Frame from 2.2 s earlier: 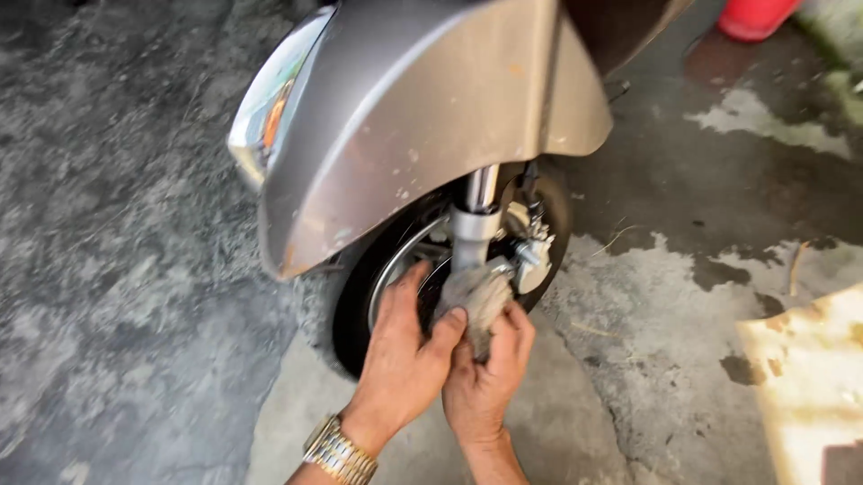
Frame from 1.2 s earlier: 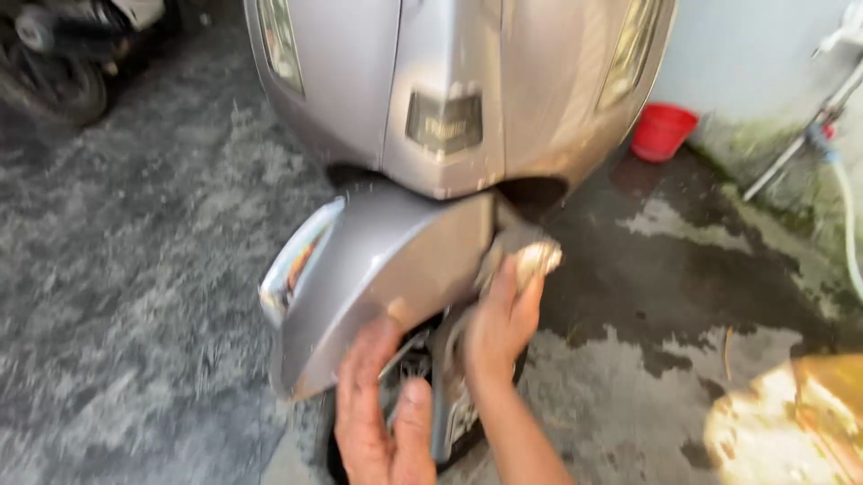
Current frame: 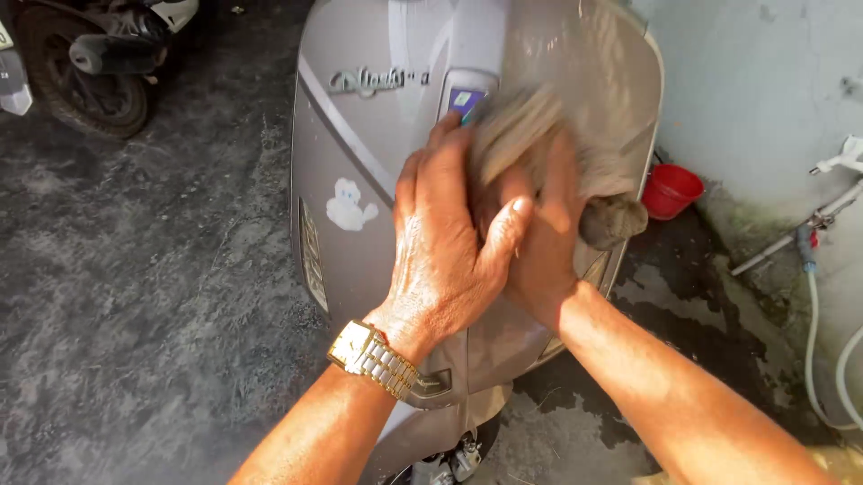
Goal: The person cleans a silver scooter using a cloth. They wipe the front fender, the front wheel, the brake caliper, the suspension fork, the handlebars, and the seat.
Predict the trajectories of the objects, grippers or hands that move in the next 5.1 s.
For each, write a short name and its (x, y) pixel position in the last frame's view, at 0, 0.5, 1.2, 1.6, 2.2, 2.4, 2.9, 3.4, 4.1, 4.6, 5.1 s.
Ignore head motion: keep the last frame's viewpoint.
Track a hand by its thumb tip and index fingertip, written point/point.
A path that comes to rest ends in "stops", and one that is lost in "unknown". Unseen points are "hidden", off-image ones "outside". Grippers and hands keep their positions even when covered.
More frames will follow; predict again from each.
beige cleaning cloth: (553, 155) (601, 58) (529, 21) hidden outside outside outside outside outside outside outside
left hand: (521, 204)/(482, 143) (510, 122)/(443, 68) (532, 9)/(444, 55) unknown
right hand: (505, 174)/(530, 122) (520, 111)/(544, 77) (525, 51)/outside unknown

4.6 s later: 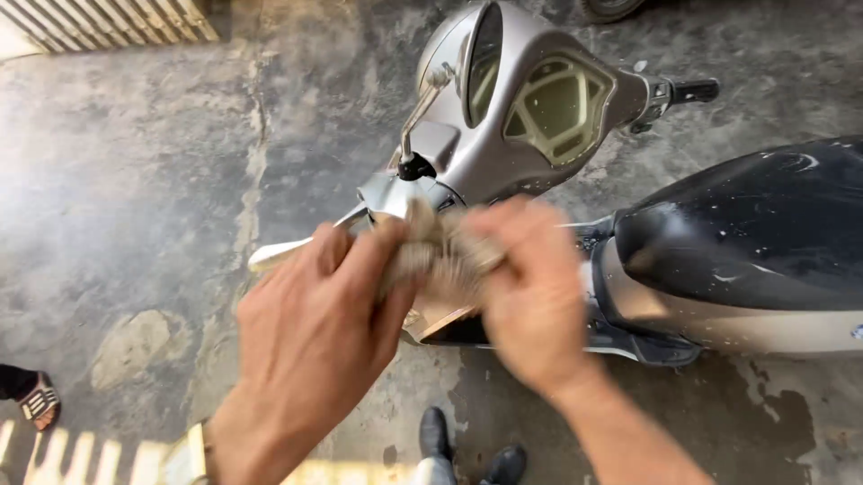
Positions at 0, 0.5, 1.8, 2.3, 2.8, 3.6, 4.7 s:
beige cleaning cloth: (438, 253) (501, 171) (565, 123) (527, 129) (821, 185) (758, 198) outside
left hand: (419, 296)/(420, 240) (502, 241)/(472, 170) (534, 250)/(472, 190) (638, 207)/(559, 158) (829, 219)/(791, 187) (836, 233)/(798, 202) outside
right hand: (503, 260)/(477, 228) (515, 142)/(499, 127) (589, 114)/(584, 93) (556, 139)/(553, 110) (782, 232)/(805, 185) outside outside

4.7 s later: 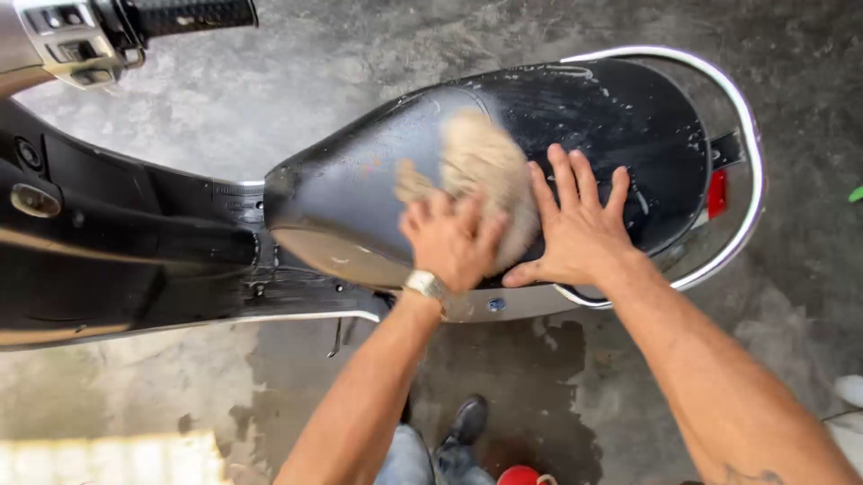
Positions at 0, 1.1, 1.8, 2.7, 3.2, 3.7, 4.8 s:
beige cleaning cloth: (475, 175) (452, 160) (414, 158) (402, 157) (445, 173) (420, 181) (518, 118)
left hand: (505, 223)/(482, 197) (441, 206)/(434, 162) (408, 197)/(392, 156) (420, 207)/(404, 174) (446, 229)/(446, 181) (405, 233)/(402, 183) (435, 202)/(403, 168)
right hand: (502, 283)/(533, 170) (514, 289)/(533, 165) (516, 287)/(534, 164) (512, 297)/(541, 160) (493, 291)/(522, 153) (495, 293)/(525, 155) (489, 156)/(505, 119)

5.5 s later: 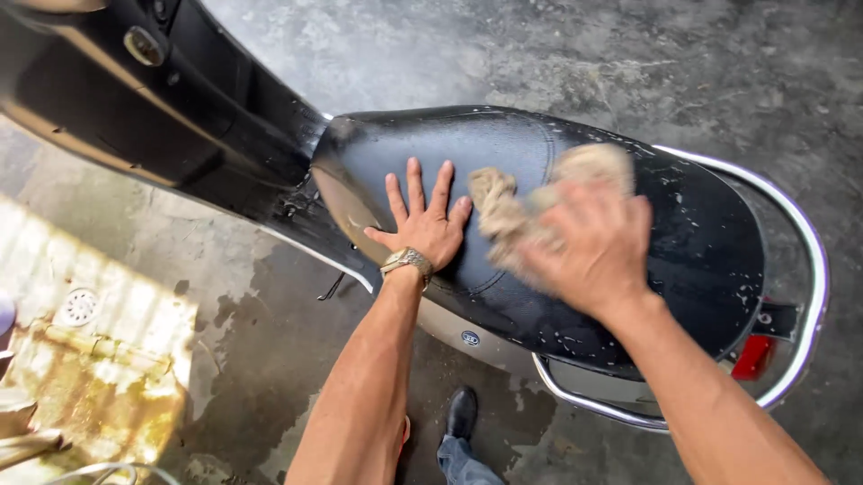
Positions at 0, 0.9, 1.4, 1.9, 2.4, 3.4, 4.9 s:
beige cleaning cloth: (546, 209) (632, 207) (652, 226) (661, 215) (617, 207) (612, 235) (466, 303)
left hand: (466, 199)/(450, 166) (468, 197)/(452, 168) (467, 200)/(451, 171) (470, 199)/(451, 170) (472, 199)/(453, 170) (471, 196)/(454, 165) (439, 315)/(448, 290)
right hand: (515, 243)/(547, 228) (584, 247)/(590, 211) (603, 267)/(611, 228) (618, 246)/(642, 208) (576, 241)/(600, 208) (588, 268)/(605, 237) (444, 330)/(482, 310)

